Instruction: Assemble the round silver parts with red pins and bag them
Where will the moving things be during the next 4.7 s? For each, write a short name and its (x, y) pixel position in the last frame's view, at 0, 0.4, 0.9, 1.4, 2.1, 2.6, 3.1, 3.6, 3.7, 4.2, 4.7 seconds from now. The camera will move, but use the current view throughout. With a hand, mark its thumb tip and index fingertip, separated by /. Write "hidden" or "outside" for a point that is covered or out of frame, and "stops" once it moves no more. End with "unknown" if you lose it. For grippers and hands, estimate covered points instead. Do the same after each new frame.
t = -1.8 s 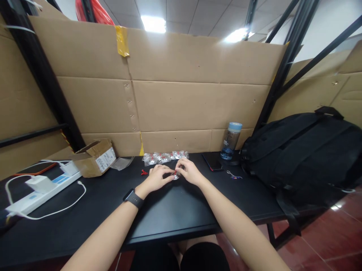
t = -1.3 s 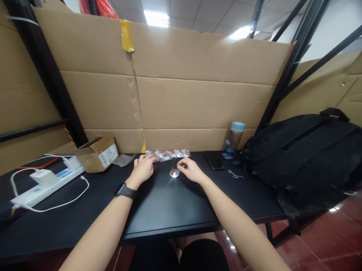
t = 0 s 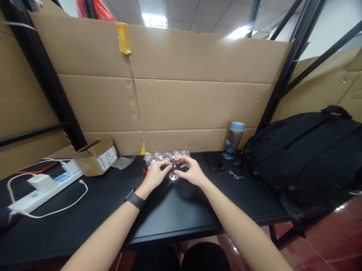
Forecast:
round silver part: (176, 164) (175, 166) (174, 166) (176, 166) (190, 165) stops
round silver part: hidden hidden hidden hidden (189, 173) (190, 173) (192, 174) (189, 166) (182, 166) (174, 166) (173, 167)
small red pin: (172, 163) (171, 165) (172, 166) (175, 164) (191, 163) (188, 164) stops
small red pin: (145, 172) (145, 172) (145, 172) (145, 172) (146, 173) (155, 166) (160, 168) (166, 168) (169, 168) stops
left hand: (172, 166)/(173, 166) (173, 167)/(174, 167) (171, 167)/(171, 169) (173, 166)/(174, 163) (144, 173)/(148, 171) (155, 168)/(156, 169) (160, 168)/(160, 169) (167, 169)/(165, 170) (169, 169)/(166, 172) (174, 170)/(171, 166) (174, 170)/(170, 166)
right hand: (175, 172)/(175, 161) (174, 173)/(174, 162) (174, 167)/(175, 168) (176, 170)/(178, 174) (193, 160)/(192, 165) (190, 179)/(187, 174) (192, 182)/(189, 176) (187, 174)/(183, 166) (182, 173)/(179, 164) (174, 174)/(174, 162) (173, 176)/(173, 164)

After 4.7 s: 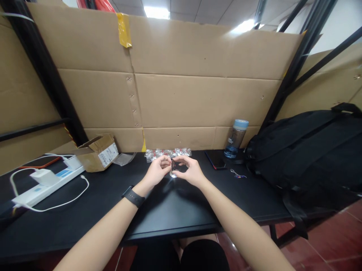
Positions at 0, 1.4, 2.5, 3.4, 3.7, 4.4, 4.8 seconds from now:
round silver part: hidden hidden (193, 175) (177, 163) (176, 163) (174, 165) (175, 167)
left hand: (175, 167)/(171, 164) (177, 172)/(177, 168) (165, 173)/(165, 174) (175, 165)/(175, 166) stops
right hand: (173, 173)/(174, 161) (180, 167)/(180, 169) (194, 180)/(190, 172) (176, 173)/(177, 161) (174, 172)/(177, 162) (174, 169)/(176, 166) (178, 169)/(176, 169)

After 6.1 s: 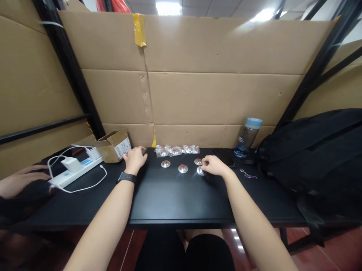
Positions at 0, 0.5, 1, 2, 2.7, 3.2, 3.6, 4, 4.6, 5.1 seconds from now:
round silver part with red pin: (183, 169) (183, 169) (185, 168) (185, 160) (189, 157) (191, 157) (198, 153) (199, 160) (202, 168) (196, 169)
round silver part: (201, 171) (200, 171) (198, 170) (187, 160) (191, 157) (192, 157) (200, 153) (201, 160) (203, 169) (196, 171)
small red pin: (202, 168) (201, 168) (199, 167) hidden (185, 157) (187, 157) (196, 153) (200, 159) (202, 166) (197, 166)
small clear plastic bag: (137, 152) (137, 152) (137, 152) (137, 152) (139, 152) (139, 151) (149, 141) (189, 161) (189, 164) (187, 164)
left hand: (147, 153)/(146, 150) (178, 166)/(182, 159) (183, 165)/(183, 167) (184, 160)/(184, 160) (139, 151)/(139, 154) (140, 152)/(141, 155) (156, 145)/(157, 145) (190, 174)/(190, 169) (192, 182)/(195, 175) (192, 184)/(197, 177)
right hand: (203, 167)/(206, 169) (203, 172)/(200, 171) (200, 170)/(199, 171) (188, 159)/(187, 153) (190, 159)/(190, 153) (192, 158)/(191, 152) (195, 152)/(197, 147) (195, 165)/(193, 157) (202, 175)/(202, 172) (196, 176)/(196, 171)

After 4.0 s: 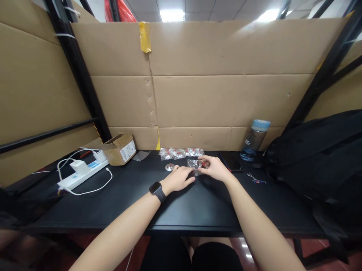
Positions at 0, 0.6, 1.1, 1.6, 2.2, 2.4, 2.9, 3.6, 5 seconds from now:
round silver part with red pin: (204, 163) (207, 172) (201, 173) (195, 169) (194, 170) (194, 167) (193, 168) (191, 163) (172, 154)
round silver part: (205, 163) (208, 173) (201, 174) (196, 171) (194, 171) (195, 168) (194, 168) (192, 163) (172, 154)
small red pin: (204, 163) (206, 170) (201, 170) hidden hidden hidden hidden hidden hidden
small clear plastic bag: (193, 165) (193, 167) (192, 168) (189, 167) (189, 165) (190, 165) (193, 170) (191, 163) (172, 153)
left hand: (194, 178)/(194, 173) (197, 186)/(200, 179) (196, 189)/(202, 181) (193, 188)/(198, 179) (190, 187)/(196, 177) (189, 187)/(195, 177) (187, 183)/(192, 176) (185, 166)/(184, 167) (170, 153)/(169, 149)
right hand: (199, 168)/(197, 160) (207, 179)/(206, 176) (201, 180)/(201, 175) (197, 174)/(199, 168) (196, 173)/(195, 168) (194, 171)/(194, 165) (192, 171)/(192, 164) (197, 168)/(198, 169) (205, 166)/(200, 161)

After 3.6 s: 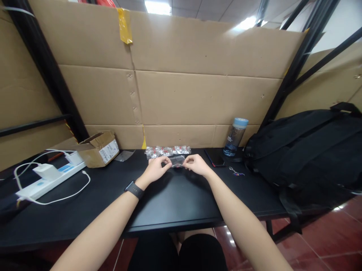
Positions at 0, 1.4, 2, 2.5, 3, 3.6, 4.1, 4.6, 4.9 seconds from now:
round silver part with red pin: (177, 161) (158, 152) hidden hidden hidden hidden hidden hidden hidden
round silver part: (156, 166) (156, 166) (157, 166) (157, 167) (159, 163) (166, 170) stops
round silver part: (178, 161) (159, 153) hidden hidden hidden hidden hidden hidden hidden
small red pin: (156, 164) (156, 164) hidden hidden hidden (164, 167) stops
small clear plastic bag: (177, 161) (158, 152) stops
small clear plastic bag: (124, 156) (124, 156) (124, 156) (124, 156) (124, 156) (124, 156) (124, 156) (126, 154) (140, 143)
left hand: (171, 164)/(170, 165) (156, 151)/(155, 147) (155, 168)/(158, 165) (156, 167)/(158, 167) (158, 162)/(160, 164) (165, 169)/(168, 169) (165, 166)/(167, 164) (124, 158)/(125, 158) (138, 149)/(140, 149)
right hand: (184, 165)/(184, 166) (191, 163)/(187, 158) (192, 163)/(190, 163) (193, 163)/(191, 163) (192, 165)/(191, 165) (188, 167)/(189, 165) stops

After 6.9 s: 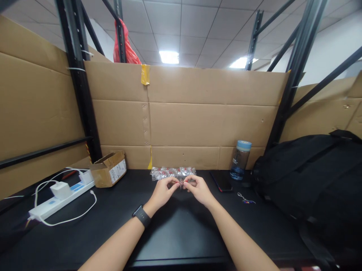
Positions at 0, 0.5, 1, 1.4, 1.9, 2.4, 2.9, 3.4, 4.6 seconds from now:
round silver part: (183, 184) (182, 184) (183, 183) (196, 183) (197, 189) (195, 191) (191, 190) (191, 189) (182, 189)
round silver part: (180, 184) (180, 184) (181, 183) (195, 185) (197, 190) (195, 192) (190, 191) (190, 190) (182, 191)
small red pin: (186, 184) hidden hidden hidden (198, 186) (196, 189) hidden hidden hidden
left hand: (179, 184)/(181, 185) (178, 182)/(179, 183) (180, 182)/(181, 184) (186, 197)/(189, 191) (187, 201)/(191, 194) (186, 204)/(193, 197) (187, 207)/(193, 200) (187, 210)/(195, 203) (179, 195)/(182, 192)
right hand: (183, 183)/(184, 184) (183, 184)/(184, 183) (183, 184)/(182, 176) (195, 188)/(193, 181) (197, 197)/(193, 186) (194, 199)/(194, 191) (193, 197)/(191, 190) (193, 193)/(190, 186) (192, 193)/(188, 189)

